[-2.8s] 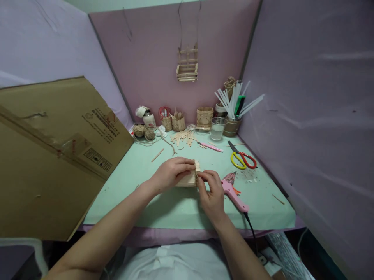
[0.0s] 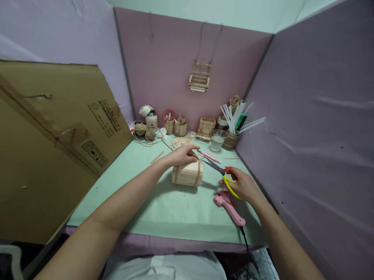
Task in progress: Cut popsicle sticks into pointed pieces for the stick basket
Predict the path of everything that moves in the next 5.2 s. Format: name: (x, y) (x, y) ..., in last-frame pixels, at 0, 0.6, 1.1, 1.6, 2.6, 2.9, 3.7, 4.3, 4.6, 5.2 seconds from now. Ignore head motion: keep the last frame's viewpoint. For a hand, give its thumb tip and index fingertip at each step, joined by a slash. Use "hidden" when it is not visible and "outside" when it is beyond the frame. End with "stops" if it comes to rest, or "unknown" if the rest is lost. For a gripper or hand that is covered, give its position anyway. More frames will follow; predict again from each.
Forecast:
twine-trimmed popsicle stick basket: (188, 173) (187, 173) (188, 174) (188, 174) (188, 175) (189, 178) (187, 187) (187, 188) (187, 188) (190, 193)
red and yellow scissors: (225, 173) (219, 171) (218, 175) (217, 175) (236, 173) (240, 177) stops
left hand: (197, 161)/(201, 148) (198, 162)/(192, 137) (198, 162)/(193, 137) (197, 162)/(195, 138) (199, 163)/(201, 163) (199, 167)/(201, 167) (194, 209)/(199, 207) (194, 213)/(200, 211) (190, 213)/(200, 210) (183, 208)/(198, 188)
right hand: (220, 179)/(226, 174) (215, 176)/(220, 175) (213, 177)/(221, 184) (211, 177)/(219, 185) (237, 176)/(240, 176) (199, 190)/(212, 165) (192, 214)/(202, 185) (195, 212)/(201, 185) (195, 211)/(201, 185) (205, 210)/(217, 185)

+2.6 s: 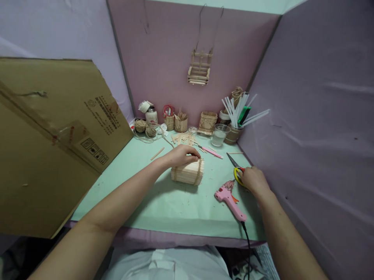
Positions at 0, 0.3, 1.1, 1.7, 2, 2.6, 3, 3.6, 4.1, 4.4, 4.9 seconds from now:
twine-trimmed popsicle stick basket: (188, 171) (189, 174) (187, 183) (187, 184) (186, 184) (189, 189) (190, 187) (189, 179) stops
pink hot glue gun: (228, 199) (228, 199) (228, 199) (228, 199) (228, 199) (228, 199) (228, 198) (237, 197) (227, 193) stops
left hand: (199, 159)/(201, 159) (199, 163)/(202, 163) (194, 205)/(199, 203) (193, 209)/(200, 207) (190, 210)/(200, 206) (183, 204)/(198, 184) (186, 200)/(202, 172) (192, 184)/(199, 161) (194, 185)/(202, 164) stops
right hand: (239, 171)/(242, 171) (200, 186)/(213, 160) (193, 210)/(202, 182) (195, 207)/(201, 181) (195, 207)/(201, 181) (205, 206)/(218, 181) (225, 207)/(238, 200) (238, 204)/(226, 201) (227, 199)/(215, 194) (227, 197)/(215, 192) (228, 197)/(218, 196)

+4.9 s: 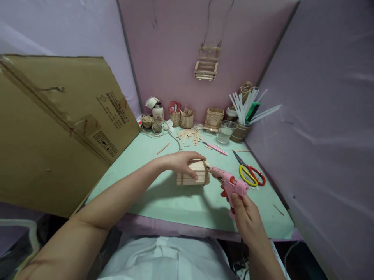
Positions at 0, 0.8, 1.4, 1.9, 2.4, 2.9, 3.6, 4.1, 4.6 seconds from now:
twine-trimmed popsicle stick basket: (193, 173) (193, 172) (193, 172) (194, 172) (194, 174) (198, 180) stops
pink hot glue gun: (231, 185) (231, 187) (232, 188) (243, 195) (240, 198) (243, 206) stops
left hand: (197, 178)/(206, 160) (198, 178)/(206, 159) (198, 178)/(206, 159) (197, 178)/(206, 159) (197, 181)/(204, 158) (198, 195)/(212, 171) stops
right hand: (231, 190)/(222, 189) (231, 193)/(223, 195) (232, 195)/(224, 198) (244, 203)/(232, 198) (237, 204)/(243, 199) (214, 179)/(215, 176) (208, 185)/(213, 181) (214, 190)/(216, 188) (210, 190)/(211, 191)

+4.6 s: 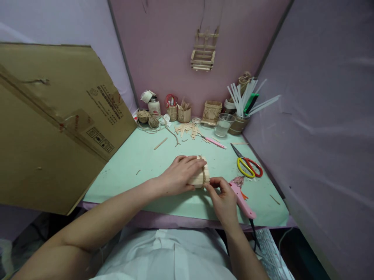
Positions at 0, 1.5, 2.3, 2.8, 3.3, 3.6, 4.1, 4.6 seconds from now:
twine-trimmed popsicle stick basket: (196, 175) (182, 165) (184, 167) (186, 170) (186, 161) (182, 165) stops
left hand: (196, 188)/(208, 164) (184, 171)/(191, 151) (187, 176)/(194, 156) (187, 181)/(195, 161) (174, 173)/(188, 176) (166, 186)/(177, 188) (174, 190)/(173, 150) (176, 185)/(177, 153)
right hand: (207, 183)/(209, 184) (193, 167)/(194, 152) (195, 171)/(196, 154) (191, 174)/(199, 155) (196, 168)/(199, 160) (193, 179)/(196, 171) (187, 184)/(199, 153) (183, 185)/(191, 154)

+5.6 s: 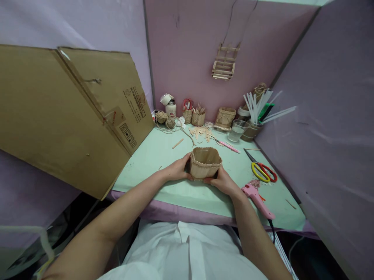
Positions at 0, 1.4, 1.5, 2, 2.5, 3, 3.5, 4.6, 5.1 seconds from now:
twine-trimmed popsicle stick basket: (205, 163) (194, 156) (194, 155) (193, 144) (193, 148) (191, 144) (189, 142) (181, 135) (179, 135)
left hand: (194, 181)/(197, 151) (178, 155)/(180, 148) (187, 164)/(181, 144) (193, 152)/(182, 127) (189, 148)/(187, 137) (185, 143)/(185, 138) (183, 140)/(184, 137) (179, 136)/(170, 127) (179, 136)/(168, 126)
right hand: (203, 178)/(208, 158) (202, 175)/(211, 152) (202, 170)/(210, 148) (198, 160)/(207, 138) (196, 158)/(201, 139) (208, 145)/(204, 143) (210, 145)/(209, 144) (194, 149)/(192, 148) (202, 146)/(199, 144)

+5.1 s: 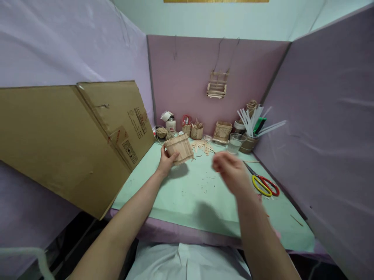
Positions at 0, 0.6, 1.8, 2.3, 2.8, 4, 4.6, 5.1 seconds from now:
twine-trimmed popsicle stick basket: (179, 149) (185, 153) (191, 161) (197, 172) (187, 168) (189, 163) (193, 165) (190, 161)
red and yellow scissors: (261, 180) hidden (259, 176) (209, 151) (173, 150) stops
pink hot glue gun: (259, 213) (259, 213) (259, 213) (259, 213) hidden (253, 165) (258, 169) (258, 169)
left hand: (179, 151)/(168, 141) (184, 159)/(178, 143) (191, 173)/(186, 151) (191, 186)/(195, 160) (182, 181)/(189, 161) (188, 175)/(189, 154) (189, 177)/(190, 155) (185, 169)/(190, 158)
right hand: (201, 160)/(198, 158) (238, 150)/(239, 137) (259, 181)/(261, 179) (212, 156)/(212, 153) (187, 153)/(187, 150) (253, 168)/(258, 164) (201, 182)/(201, 156) (198, 168)/(199, 155)

